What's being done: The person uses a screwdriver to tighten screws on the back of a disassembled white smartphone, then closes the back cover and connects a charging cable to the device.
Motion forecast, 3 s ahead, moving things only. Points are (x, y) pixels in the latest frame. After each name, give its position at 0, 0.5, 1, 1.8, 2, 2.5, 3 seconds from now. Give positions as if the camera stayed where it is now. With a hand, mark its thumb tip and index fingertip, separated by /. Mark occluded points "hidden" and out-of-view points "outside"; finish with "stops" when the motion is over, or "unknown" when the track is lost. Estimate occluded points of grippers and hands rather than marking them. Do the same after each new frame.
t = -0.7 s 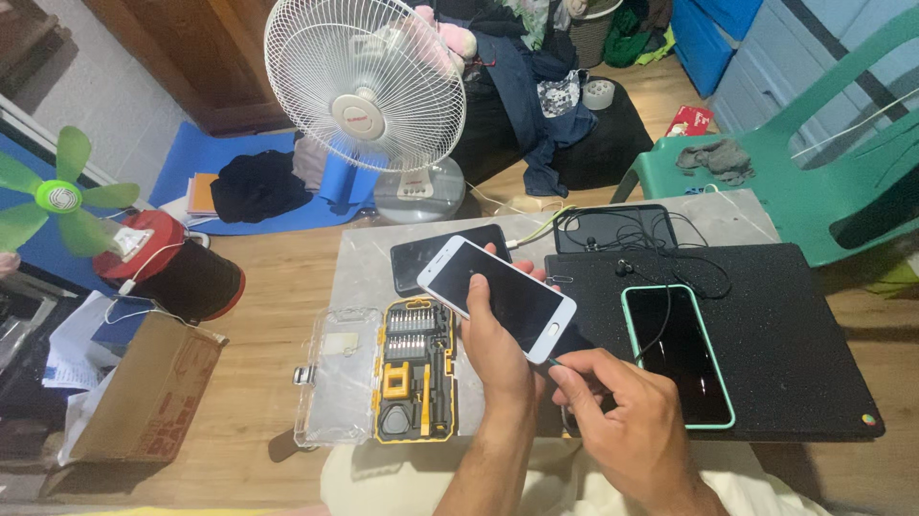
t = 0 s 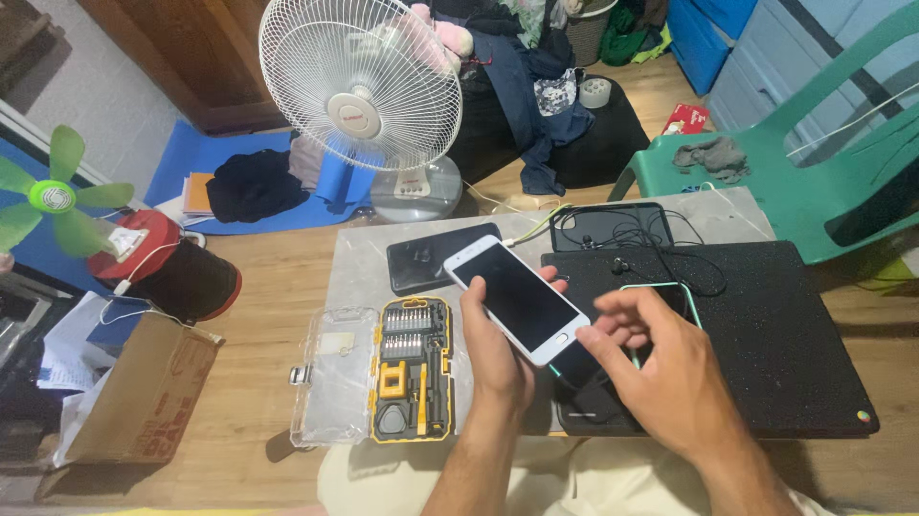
white smartphone: (517, 300) (534, 301) (555, 326) (569, 346) (581, 354) (580, 364) (580, 364)
left hand: (478, 281)/(529, 265) (497, 305)/(525, 291) (475, 339)/(510, 320) (539, 392)/(532, 357) (556, 408)/(542, 370) (488, 309)/(483, 261) (488, 291)/(469, 222)
right hand: (580, 335)/(598, 309) (563, 364)/(581, 272) (613, 357)/(567, 274) (615, 313)/(542, 280) (606, 298)/(555, 260) (563, 241)/(563, 224) (519, 255)/(520, 239)

